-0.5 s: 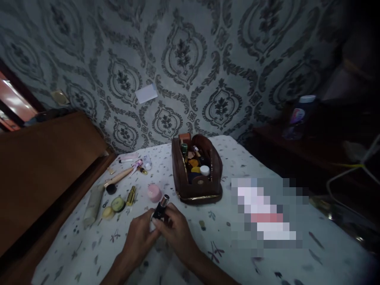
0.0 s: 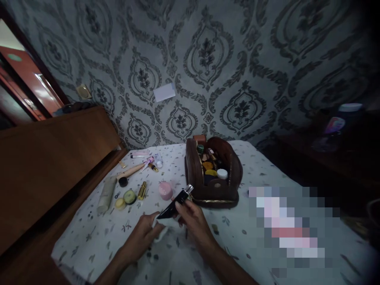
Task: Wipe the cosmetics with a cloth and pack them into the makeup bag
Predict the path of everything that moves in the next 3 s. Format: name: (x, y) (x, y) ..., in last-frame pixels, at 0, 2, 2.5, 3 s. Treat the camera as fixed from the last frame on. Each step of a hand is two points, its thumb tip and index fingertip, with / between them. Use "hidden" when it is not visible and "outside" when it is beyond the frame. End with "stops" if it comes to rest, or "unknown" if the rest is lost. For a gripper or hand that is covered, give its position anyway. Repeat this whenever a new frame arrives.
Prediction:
black tube with silver cap: (175, 203) (237, 140) (212, 146) (202, 149)
white wiping cloth: (165, 224) (172, 197) (179, 206) (181, 208)
left hand: (165, 222)/(163, 232) (172, 186)/(170, 185) (178, 192)/(178, 196) (180, 195)/(181, 199)
right hand: (176, 202)/(172, 206) (231, 141)/(235, 139) (211, 149)/(210, 149) (208, 157)/(206, 155)

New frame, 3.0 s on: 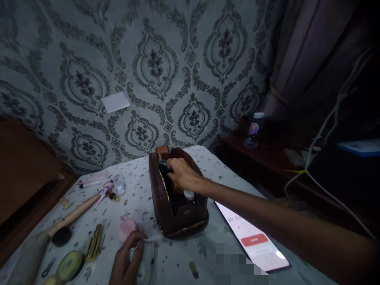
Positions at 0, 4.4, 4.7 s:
right hand: (170, 175)/(168, 172) (160, 155)/(159, 157) (160, 150)/(160, 156)

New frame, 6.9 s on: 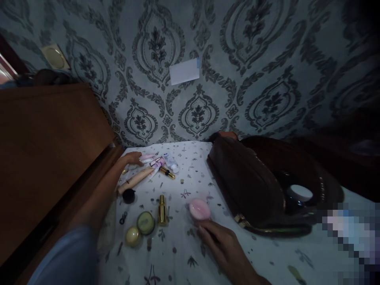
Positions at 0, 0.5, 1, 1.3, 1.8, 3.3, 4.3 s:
white wiping cloth: hidden hidden hidden hidden hidden outside (198, 277)
slim beige tube with silver cap: (121, 169) (121, 169) (121, 169) (121, 169) hidden (208, 254) (200, 259)
left hand: (142, 162)/(142, 158) (141, 161)/(140, 158) (143, 166)/(143, 161) (143, 169)/(142, 164) (122, 174)/(122, 168) (204, 276)/(203, 272) (198, 263)/(196, 267)
right hand: (199, 226)/(195, 235) (199, 229)/(196, 239) (197, 231)/(195, 239) (198, 232)/(198, 241) (197, 232)/(195, 238) (216, 275)/(222, 268) (216, 284)/outside

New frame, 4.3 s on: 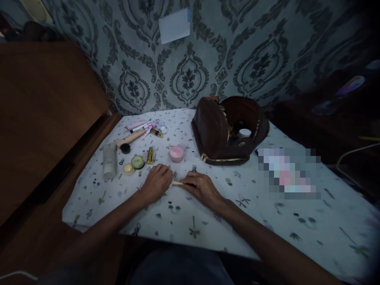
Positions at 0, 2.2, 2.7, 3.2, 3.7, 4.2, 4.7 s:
white wiping cloth: (171, 183) hidden (172, 157) (169, 155) (171, 162) (175, 161) (179, 180)
slim beige tube with silver cap: (178, 183) (171, 164) (174, 168) (174, 166) (178, 163) (184, 173) (179, 179)
right hand: (181, 183)/(178, 186) (185, 177)/(188, 182) (185, 177)/(190, 183) (188, 177)/(191, 184) (187, 175)/(192, 185) (186, 176)/(183, 173) (183, 181)/(182, 180)

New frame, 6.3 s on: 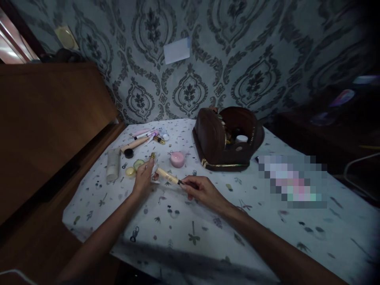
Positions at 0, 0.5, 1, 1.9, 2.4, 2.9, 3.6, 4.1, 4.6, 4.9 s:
white wiping cloth: (154, 174) (163, 178) (184, 178) (172, 181) (174, 179) (179, 175) (179, 175) (168, 177) hidden hidden
slim beige tube with silver cap: (169, 177) (176, 173) (182, 160) (176, 164) (179, 162) (191, 162) (202, 168) (185, 174) (180, 181) (175, 178)
left hand: (154, 156)/(155, 171) (158, 151)/(164, 160) (189, 169)/(186, 169) (166, 188)/(179, 172) (178, 175)/(175, 168) (187, 177)/(183, 170) (189, 176)/(184, 174) (173, 180)/(167, 177) (172, 179)/(163, 179) (147, 137)/(143, 140)
right hand: (179, 185)/(181, 189) (183, 179)/(184, 190) (190, 172)/(188, 180) (186, 183)/(185, 175) (185, 186)/(183, 178) (200, 171)/(197, 166) (210, 166)/(205, 167) (194, 176)/(193, 176) (192, 178)/(187, 176) (192, 178)/(188, 180)

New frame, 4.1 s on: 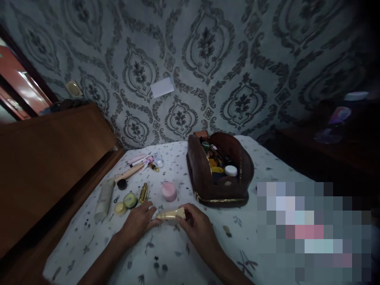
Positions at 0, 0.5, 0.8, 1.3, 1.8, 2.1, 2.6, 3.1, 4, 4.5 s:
white wiping cloth: (156, 215) hidden hidden hidden hidden (127, 210) (132, 227) (130, 223) (149, 233) (141, 233)
slim beige tube with silver cap: (170, 215) (166, 223) (161, 219) stops
pale pink tube: (137, 159) (137, 159) (137, 159) (137, 157) (134, 159) (151, 204) (155, 238) (154, 246) (161, 250) (159, 252)
left hand: (161, 220)/(155, 215) (160, 218)/(152, 217) (137, 167)/(135, 171) (132, 162)/(130, 163) (126, 167)/(126, 167) (133, 213)/(140, 202) (135, 238)/(142, 218) (130, 229)/(137, 218) (147, 242)/(155, 230) (138, 234)/(146, 220)
right hand: (180, 217)/(179, 217) (181, 218)/(176, 215) (180, 217)/(176, 220) (181, 215)/(178, 219) (176, 225)/(172, 224) (177, 224)/(174, 221) (163, 262)/(159, 235) (160, 270)/(158, 244) (158, 272)/(163, 249) (167, 228)/(162, 226)

